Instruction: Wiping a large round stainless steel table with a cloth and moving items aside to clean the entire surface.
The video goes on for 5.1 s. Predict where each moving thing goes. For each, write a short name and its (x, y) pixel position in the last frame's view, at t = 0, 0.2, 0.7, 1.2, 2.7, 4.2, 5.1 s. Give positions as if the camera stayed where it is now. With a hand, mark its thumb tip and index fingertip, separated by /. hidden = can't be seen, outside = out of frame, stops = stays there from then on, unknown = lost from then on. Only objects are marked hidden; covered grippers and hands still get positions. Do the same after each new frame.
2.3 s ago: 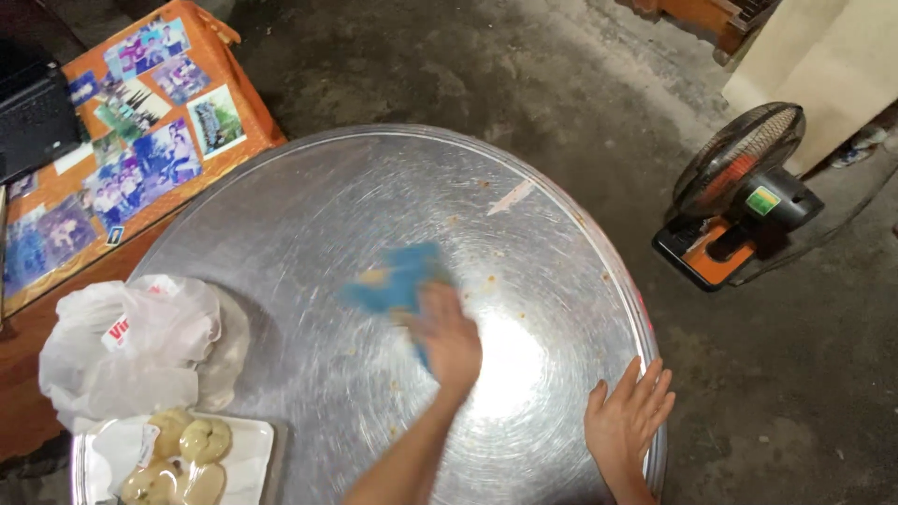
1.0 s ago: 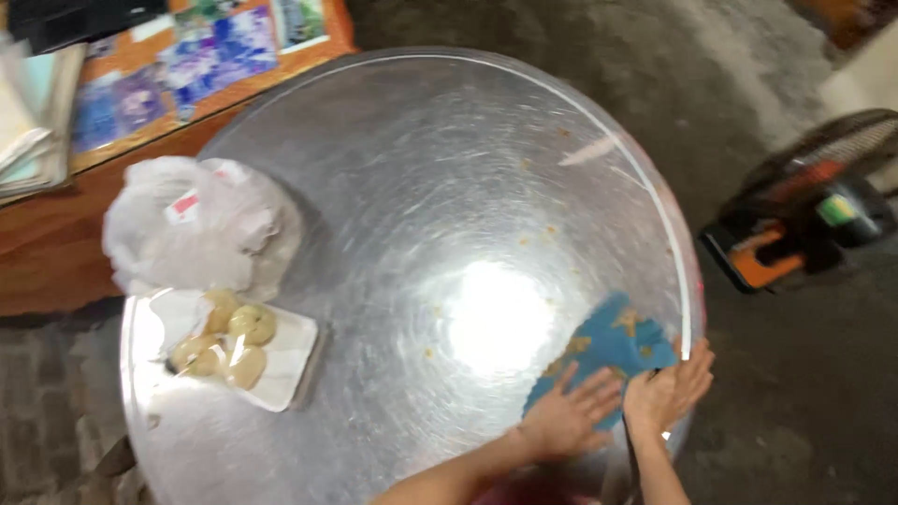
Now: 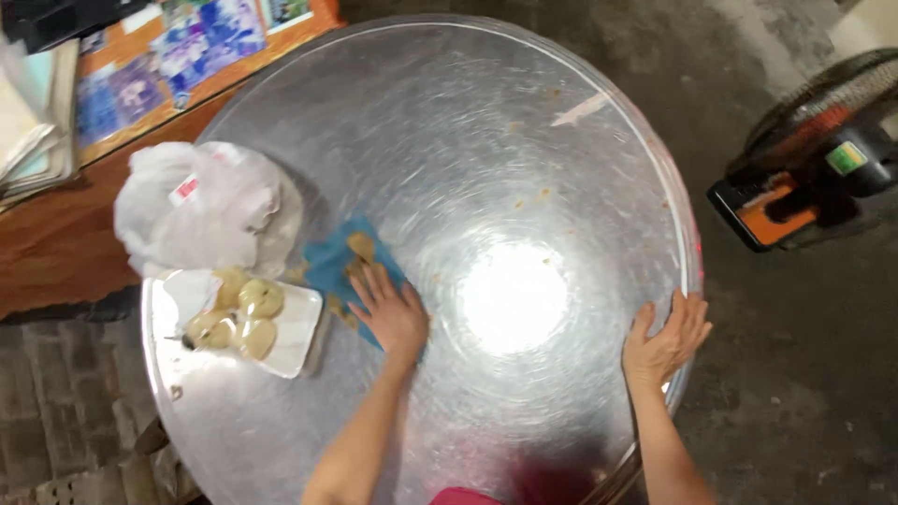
blue cloth with teddy bear print: (351, 274) (508, 331) (410, 339) (641, 330) (581, 319) (561, 376) (386, 436)
left hand: (414, 286)/(388, 265) (512, 383)/(517, 347) (380, 363)/(385, 339) (365, 405)/(330, 373) (384, 400)/(347, 368) (382, 397)/(350, 366) (342, 414)/(322, 383)
right hand: (645, 308)/(675, 292) (639, 312)/(667, 294) (423, 408)/(423, 370) (579, 356)/(593, 336) (566, 314)/(601, 295) (508, 383)/(525, 379) (392, 456)/(395, 420)

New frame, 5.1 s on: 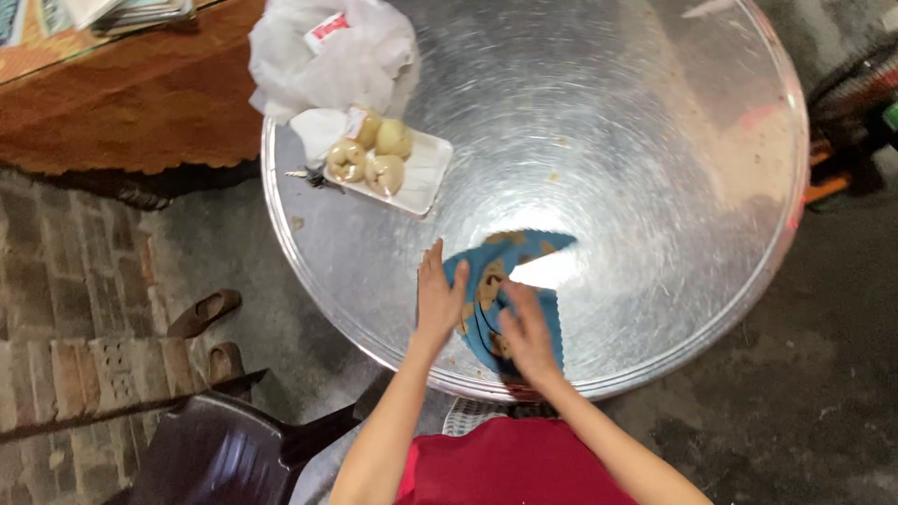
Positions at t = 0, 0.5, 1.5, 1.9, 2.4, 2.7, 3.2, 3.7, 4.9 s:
blue cloth with teddy bear print: (505, 297) (573, 289) (524, 300) (370, 284) (466, 293) (574, 244) (593, 311) (559, 263) (467, 115)
left hand: (472, 268)/(446, 244) (576, 317)/(587, 282) (534, 324)/(527, 282) (415, 289)/(385, 274) (425, 284)/(409, 261) (459, 306)/(437, 281) (522, 288)/(494, 256) (528, 231)/(510, 194) (555, 180)/(517, 185)
right hand: (505, 318)/(511, 287) (635, 306)/(644, 282) (621, 303)/(643, 279) (624, 295)/(642, 272) (489, 354)/(484, 306) (601, 283)/(618, 252) (555, 336)/(562, 303) (543, 302)/(538, 279) (485, 139)/(464, 124)

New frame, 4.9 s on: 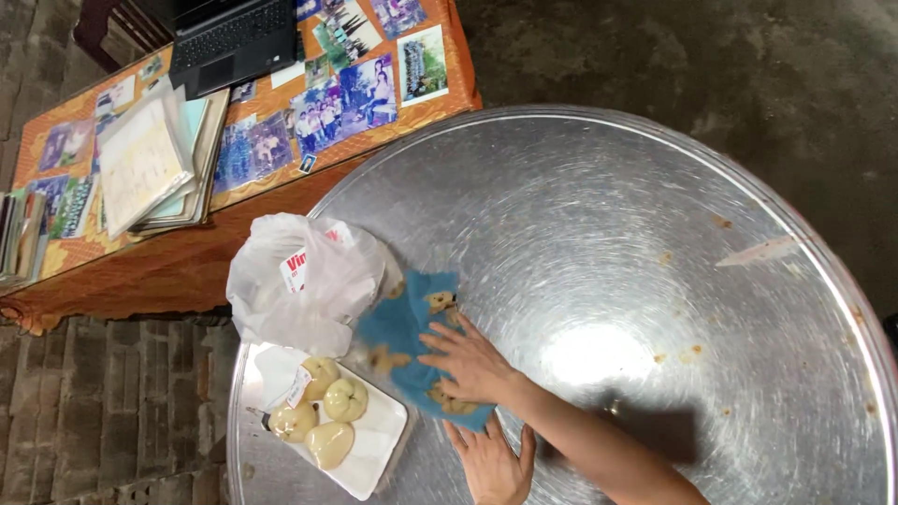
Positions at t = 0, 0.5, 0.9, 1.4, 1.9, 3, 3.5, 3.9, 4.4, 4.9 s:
blue cloth with teddy bear print: (425, 344) (765, 280) (569, 366) (704, 340) (689, 490) (434, 292) (645, 230) outside (485, 365) (814, 414)
left hand: (529, 426)/(490, 417) (523, 428)/(472, 396) (507, 428)/(462, 394) (502, 430)/(456, 397) (505, 421)/(458, 388) (533, 422)/(479, 389) (529, 424)/(474, 390) (519, 420)/(474, 385) outside/(403, 496) outside/(392, 504)
right hand: (442, 376)/(422, 353) (733, 310)/(754, 277) (629, 365)/(591, 350) (697, 369)/(711, 333) outside/(695, 489) (452, 326)/(437, 290) (623, 280)/(653, 241) outside (474, 411)/(478, 363) (738, 437)/(804, 420)

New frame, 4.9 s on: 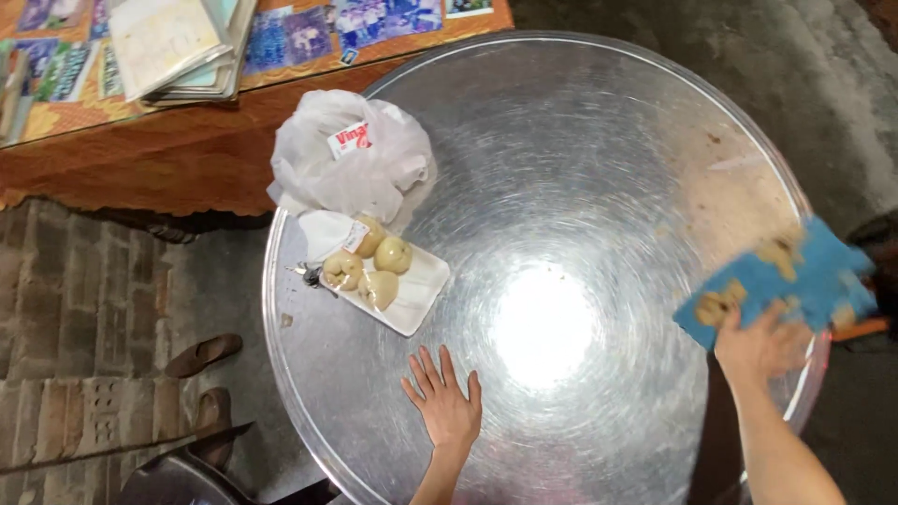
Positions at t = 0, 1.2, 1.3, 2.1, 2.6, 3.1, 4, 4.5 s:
blue cloth with teddy bear print: (779, 288) (577, 407) (643, 411) (490, 280) (644, 399) (485, 373) (525, 444) (528, 427)
left hand: (473, 373)/(440, 346) (521, 391)/(484, 363) (586, 443)/(557, 403) (465, 345)/(439, 317) (608, 472)/(619, 426) (526, 452)/(508, 406) outside/(480, 488) outside
right hand: (723, 307)/(768, 298) (593, 432)/(606, 407) (658, 439)/(670, 428) (639, 441)/(659, 418) (647, 441)/(663, 425) (634, 440)/(656, 417) (524, 453)/(544, 412) (529, 435)/(550, 396)

